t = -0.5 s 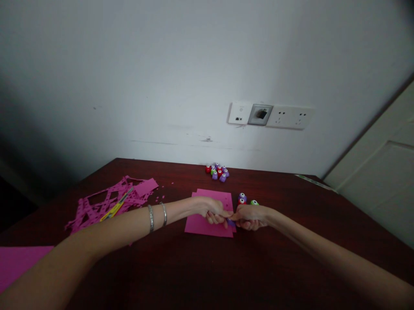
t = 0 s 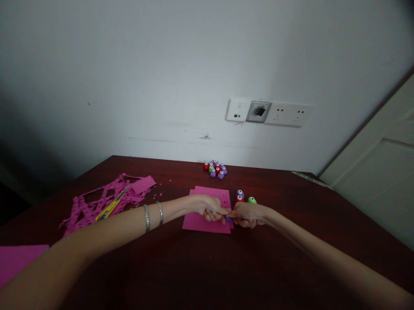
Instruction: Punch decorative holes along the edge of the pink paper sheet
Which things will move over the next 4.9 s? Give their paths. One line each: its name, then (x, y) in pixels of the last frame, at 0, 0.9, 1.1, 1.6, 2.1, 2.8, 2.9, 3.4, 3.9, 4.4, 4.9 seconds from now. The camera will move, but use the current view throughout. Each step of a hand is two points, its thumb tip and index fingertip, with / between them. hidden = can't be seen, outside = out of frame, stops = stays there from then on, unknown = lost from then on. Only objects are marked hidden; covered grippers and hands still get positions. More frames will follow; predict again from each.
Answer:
purple craft punch: (229, 220) (230, 220) (229, 220) (228, 218) (227, 216) (242, 219) (245, 220) stops
left hand: (233, 213)/(222, 227) (233, 213)/(223, 228) (232, 213)/(220, 226) (222, 198)/(214, 201) (214, 222)/(213, 209) (213, 222)/(212, 209) (213, 222)/(212, 209) (213, 223)/(212, 209) (212, 224)/(212, 212) (204, 171)/(199, 166) (206, 170)/(199, 166)
right hand: (221, 214)/(237, 222) (225, 213)/(239, 222) (224, 214)/(239, 222) (228, 210)/(240, 219) (230, 222)/(227, 214) (245, 224)/(244, 220) (248, 225)/(247, 220) (258, 208)/(259, 213) (258, 195)/(262, 202) (260, 194)/(263, 202) (262, 192)/(264, 200)

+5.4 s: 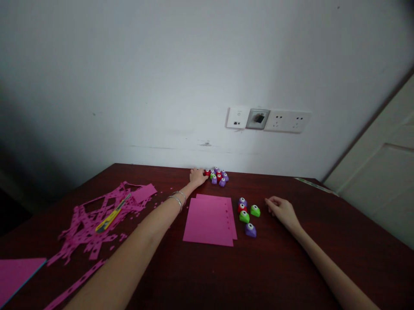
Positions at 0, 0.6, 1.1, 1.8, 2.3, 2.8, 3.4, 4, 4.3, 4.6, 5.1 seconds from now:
red craft punch: (207, 173) (207, 171) (215, 177) (220, 210) (223, 209) (228, 208) (239, 215) (235, 229) (236, 225) stops
left hand: (209, 176)/(204, 174) (210, 173)/(206, 171) (217, 182)/(215, 177) (221, 215)/(220, 206) (224, 214)/(223, 206) (224, 215)/(228, 204) (204, 199)/(203, 196) (194, 209)/(192, 199) (195, 208)/(192, 198) (195, 207)/(194, 198) (196, 195)/(196, 195)
right hand: (265, 199)/(268, 207) (266, 199)/(268, 207) (265, 200)/(267, 207) (265, 200)/(266, 208) (241, 200)/(240, 207) (225, 211)/(227, 221) (238, 218)/(241, 222) (236, 232)/(236, 237) (237, 229)/(236, 232) (238, 229)/(233, 227) (239, 229)/(237, 227)

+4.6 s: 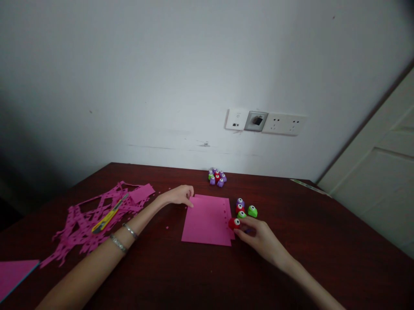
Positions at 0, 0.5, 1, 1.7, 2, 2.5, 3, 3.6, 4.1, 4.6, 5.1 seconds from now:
red craft punch: (235, 224) (236, 223) (237, 222) (235, 224) (234, 226) (233, 228) (231, 231) (230, 231) stops
pink paper sheet with punched edge: (207, 220) (206, 221) (206, 211) (207, 212) (207, 213) (208, 214) (208, 219) stops
left hand: (194, 207)/(192, 198) (195, 195)/(195, 196) (193, 190)/(192, 191) (194, 191)/(193, 192) (194, 192)/(194, 193) (196, 194)/(194, 195) (197, 197)/(194, 194) (210, 236)/(217, 211) (211, 237)/(219, 211) (224, 211)/(217, 221) (238, 222)/(224, 236)
right hand: (236, 229)/(232, 227) (237, 229)/(235, 227) (237, 227)/(236, 228) (236, 230)/(236, 230) (235, 231)/(236, 233) (236, 232)/(232, 230) (235, 236)/(229, 227) (236, 237)/(229, 231) (235, 237)/(231, 228) (230, 224)/(241, 245) (227, 226)/(239, 247)

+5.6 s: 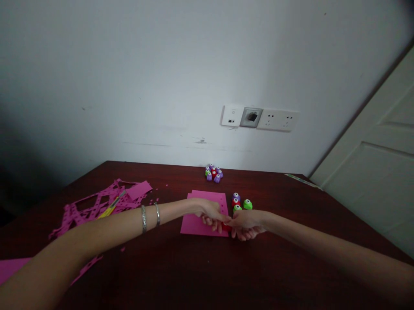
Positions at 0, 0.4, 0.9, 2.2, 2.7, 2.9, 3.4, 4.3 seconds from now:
red craft punch: (227, 227) (226, 226) (226, 227) (226, 226) (227, 225) (227, 226) (230, 213) (227, 218)
right hand: (225, 224)/(234, 239) (220, 226)/(234, 235) (224, 225)/(236, 237) (231, 233)/(228, 226) (231, 232)/(229, 227) (231, 231)/(230, 227) (229, 220)/(231, 217) (228, 225)/(228, 219)

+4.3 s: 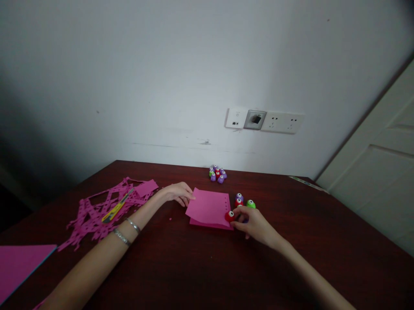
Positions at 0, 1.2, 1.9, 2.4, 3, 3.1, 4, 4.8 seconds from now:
red craft punch: (230, 216) (237, 209) (263, 204) stops
purple craft punch: (213, 177) (213, 177) (213, 177) (213, 177) (213, 177) (213, 177) (213, 176) (212, 188)
pink paper sheet with punched edge: (209, 207) (208, 198) (208, 205) (211, 208) stops
left hand: (196, 199)/(195, 200) (195, 192)/(194, 193) (196, 203)/(196, 201) (197, 202)/(195, 200) (205, 181)/(201, 181) (209, 180)/(205, 178) (214, 180)/(210, 177) (211, 192)/(209, 191)
right hand: (231, 223)/(231, 218) (239, 213)/(241, 211) (263, 207)/(266, 207) (265, 210)/(264, 203) (269, 203)/(269, 204) stops

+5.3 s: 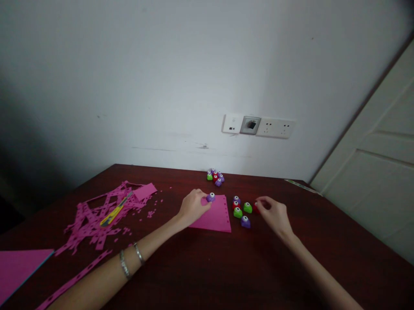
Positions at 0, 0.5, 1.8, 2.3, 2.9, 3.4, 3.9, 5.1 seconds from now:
purple craft punch: (210, 197) (212, 197) (225, 197) (231, 210) (235, 219) (235, 218) (237, 217) (235, 221)
pink paper sheet with punched edge: (210, 214) (210, 214) (210, 214) (210, 214) (210, 214) (210, 209) (208, 205) (208, 206)
left hand: (210, 202)/(210, 200) (212, 202)/(212, 199) (210, 208)/(223, 198) (199, 199)/(196, 190) (198, 206)/(194, 193) (198, 199)/(198, 194) (196, 188)/(195, 189) (196, 190)/(194, 191)
right hand: (260, 203)/(258, 203) (219, 207)/(217, 196) (222, 201)/(223, 196) (230, 216)/(227, 207) (235, 225)/(231, 215) (235, 223)/(231, 213) (237, 221)/(238, 219) (234, 226)/(236, 223)

